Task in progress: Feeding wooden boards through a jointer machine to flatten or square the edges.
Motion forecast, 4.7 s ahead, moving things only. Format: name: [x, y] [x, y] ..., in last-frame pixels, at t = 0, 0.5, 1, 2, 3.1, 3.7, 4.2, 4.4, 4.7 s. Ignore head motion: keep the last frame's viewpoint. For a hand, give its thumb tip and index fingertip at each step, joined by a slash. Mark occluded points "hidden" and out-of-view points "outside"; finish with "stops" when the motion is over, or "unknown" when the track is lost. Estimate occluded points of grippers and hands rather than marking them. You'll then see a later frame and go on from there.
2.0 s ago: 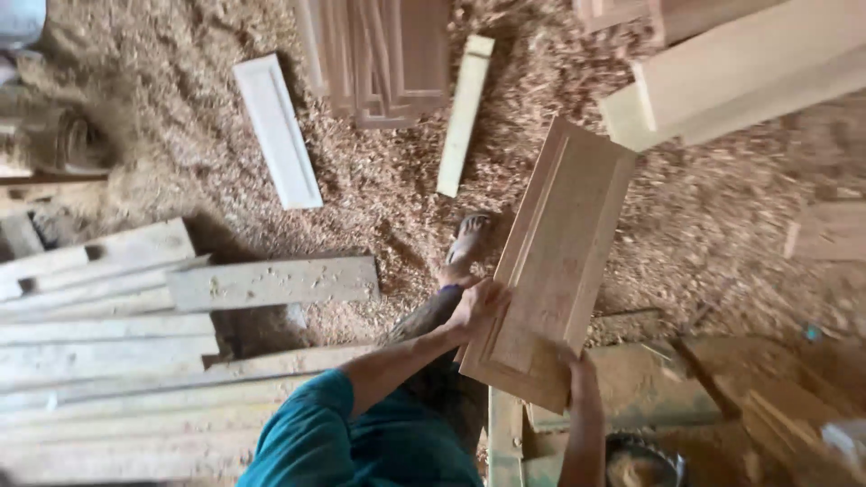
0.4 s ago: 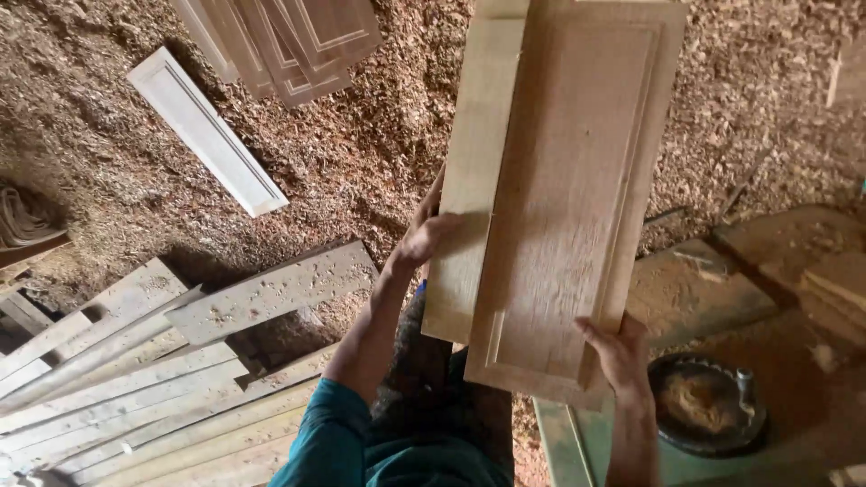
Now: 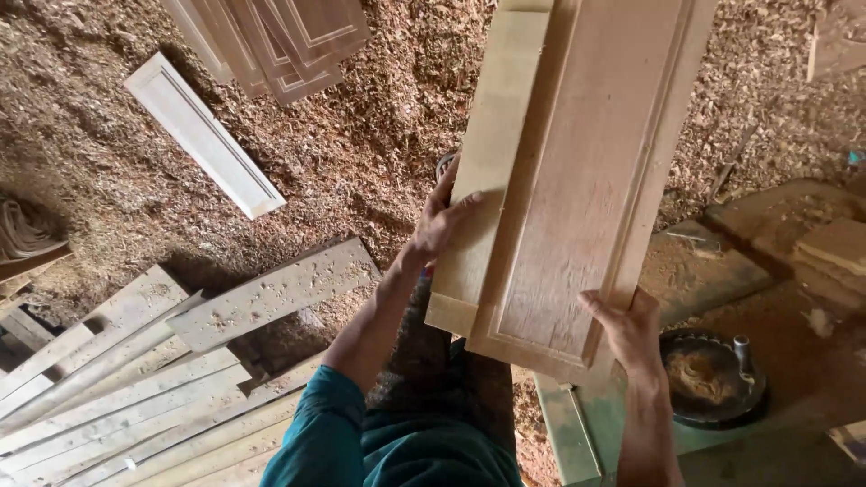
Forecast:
brown raised wooden panel: [595, 176] [572, 218] [640, 227] [465, 299] [544, 192] [542, 194] [558, 181] [586, 139] [626, 185]
narrow pale wooden rail: [490, 162] [503, 180] [404, 143] [392, 208] [460, 196] [484, 183] [498, 180] [492, 153] [509, 178]
left hand: [487, 191]/[471, 141] [505, 170]/[494, 135] [395, 147]/[383, 112] [413, 225]/[402, 238] [439, 216]/[413, 169] [458, 165]/[466, 155] [458, 182]/[453, 134] [478, 114]/[468, 83] [512, 168]/[484, 108]
right hand: [574, 297]/[589, 296] [581, 262]/[599, 267] [655, 312]/[661, 297] [463, 352]/[479, 323] [576, 251]/[594, 255] [566, 210]/[589, 225] [560, 255]/[598, 259] [559, 286]/[594, 270] [595, 255]/[610, 247]

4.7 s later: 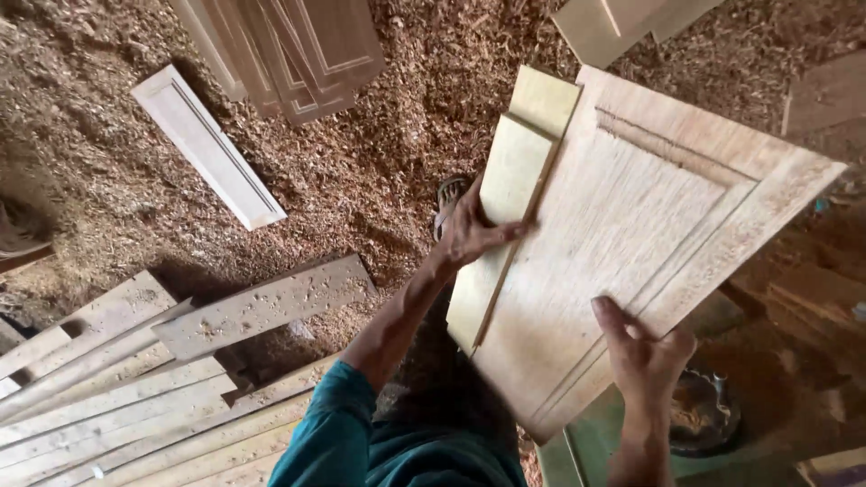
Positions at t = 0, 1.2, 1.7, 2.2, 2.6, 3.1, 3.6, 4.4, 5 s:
brown raised wooden panel: [629, 243] [616, 351] [653, 334] [690, 316] [608, 336] outside outside outside outside
narrow pale wooden rail: [507, 210] [545, 228] [426, 147] outside stops
left hand: [528, 224]/[501, 161] [542, 279]/[525, 184] [377, 89]/[328, 68] [465, 190]/[544, 159] [520, 337]/[538, 338] outside outside outside outside
right hand: [599, 305]/[612, 298] [594, 363]/[625, 359] unknown

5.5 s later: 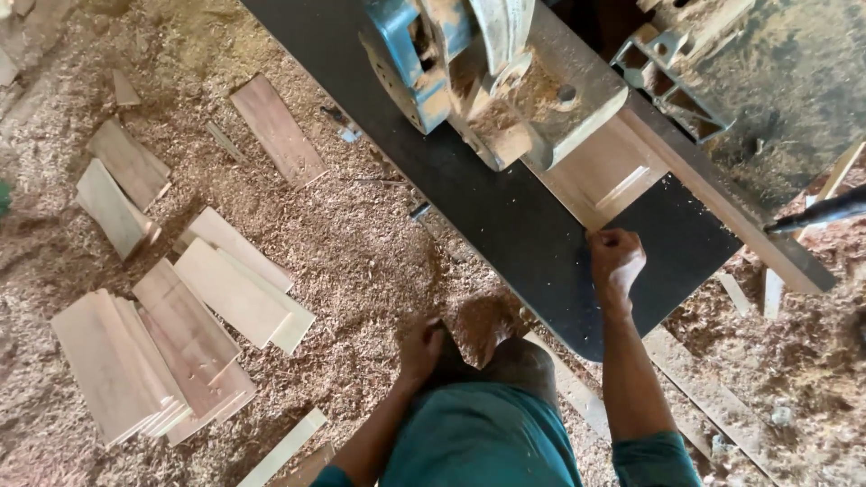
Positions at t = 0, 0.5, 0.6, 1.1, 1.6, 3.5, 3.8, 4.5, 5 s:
brown raised wooden panel: [595, 165] [593, 152] [576, 176] outside outside outside [278, 38] [405, 188] [649, 313]
left hand: [443, 332]/[438, 320] [406, 321]/[403, 318] [398, 280]/[396, 278] [371, 107]/[358, 83] [390, 24]/[383, 1] outside [235, 56]/[269, 86] [362, 271]/[365, 271] [427, 287]/[426, 295]
right hand: [597, 236]/[600, 241] [560, 198]/[571, 208] [553, 188]/[565, 202] [531, 236]/[546, 237] [545, 245]/[557, 246] unknown

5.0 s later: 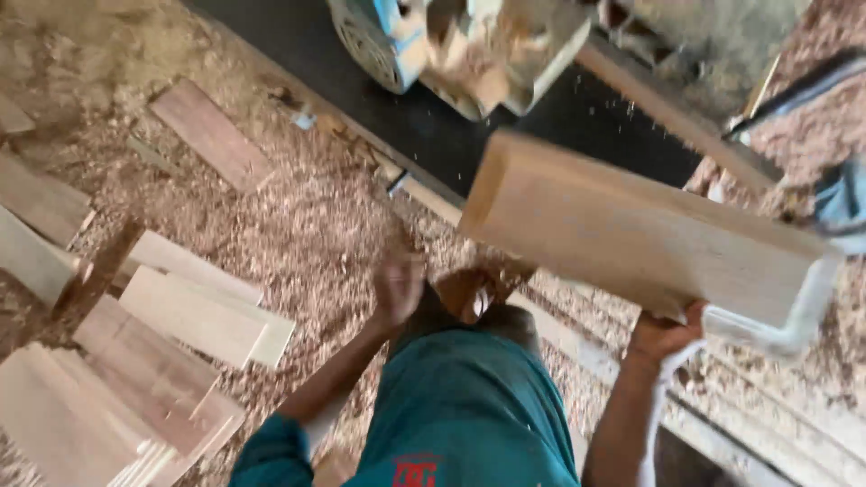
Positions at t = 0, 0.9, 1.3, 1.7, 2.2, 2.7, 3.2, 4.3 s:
brown raised wooden panel: [647, 241] [632, 160] [607, 154] [592, 134] [576, 120] outside stops
left hand: [429, 261]/[429, 270] [579, 187]/[593, 150] [556, 241]/[553, 203] [555, 242]/[553, 204] [552, 248]/[551, 209] [463, 185]/[442, 151] [370, 102]/[346, 74] outside
right hand: [706, 293]/[698, 282] [685, 265]/[698, 265] [654, 234]/[661, 242] [625, 214]/[630, 219] [591, 186]/[595, 191] [550, 224]/[564, 218] [554, 219]/[557, 216] [371, 142]/[382, 143]

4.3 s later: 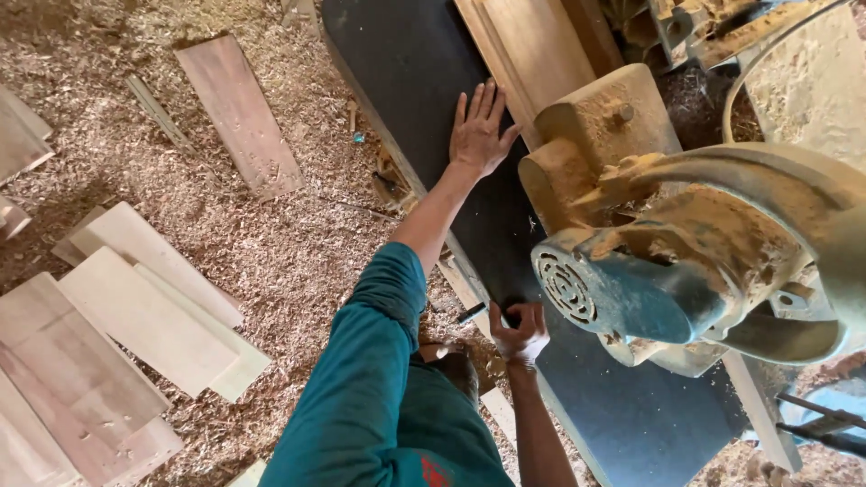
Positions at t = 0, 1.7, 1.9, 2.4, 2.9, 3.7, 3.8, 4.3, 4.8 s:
brown raised wooden panel: [530, 54] [444, 57] [345, 126] [294, 349] outside outside stops
plain tan wooden board: [149, 321] [149, 321] [149, 321] [149, 321] [149, 321] [149, 321] [149, 321] [149, 321] [191, 339]
wide pale yellowish board: [238, 369] [238, 369] [238, 369] [238, 369] [238, 369] [238, 369] [238, 369] [248, 368] [178, 379]
left hand: [521, 125]/[504, 86] [299, 9]/outside [224, 112]/[242, 105] [239, 474]/[269, 471] outside outside outside [239, 382]/[234, 393] [216, 375]/[224, 380]
right hand: [497, 303]/[510, 313] [511, 309]/[523, 322] [517, 308]/[528, 322] [397, 430]/[408, 430] outside [436, 413]/[445, 398] [514, 407]/[489, 410] unknown

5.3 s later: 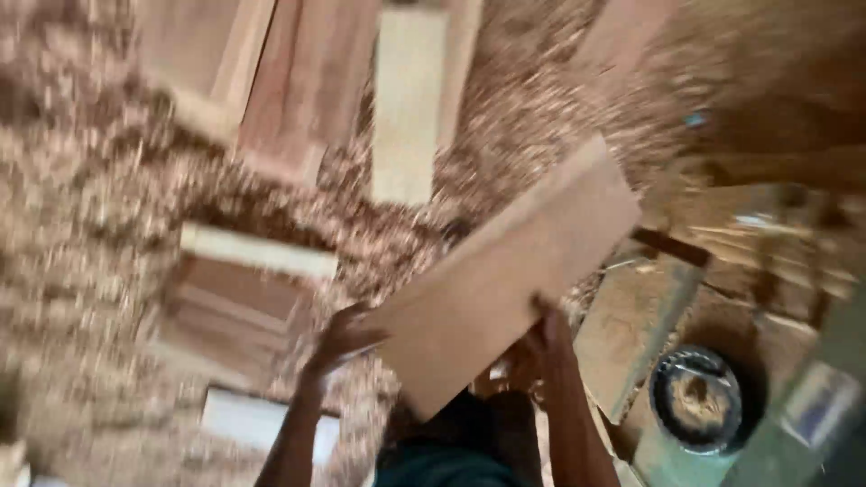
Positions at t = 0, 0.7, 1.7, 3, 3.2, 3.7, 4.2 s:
plain tan wooden board: [503, 277] outside outside [839, 375] [859, 365] outside outside
left hand: [396, 330]/[388, 307] outside outside/[692, 452] [784, 348]/[752, 326] [805, 332]/[768, 309] outside/[829, 246] outside/[860, 210]
right hand: [547, 299]/[539, 295] outside outside [765, 405]/[819, 434] [779, 389]/[831, 418] [780, 381]/[841, 401] [778, 381]/[844, 398]

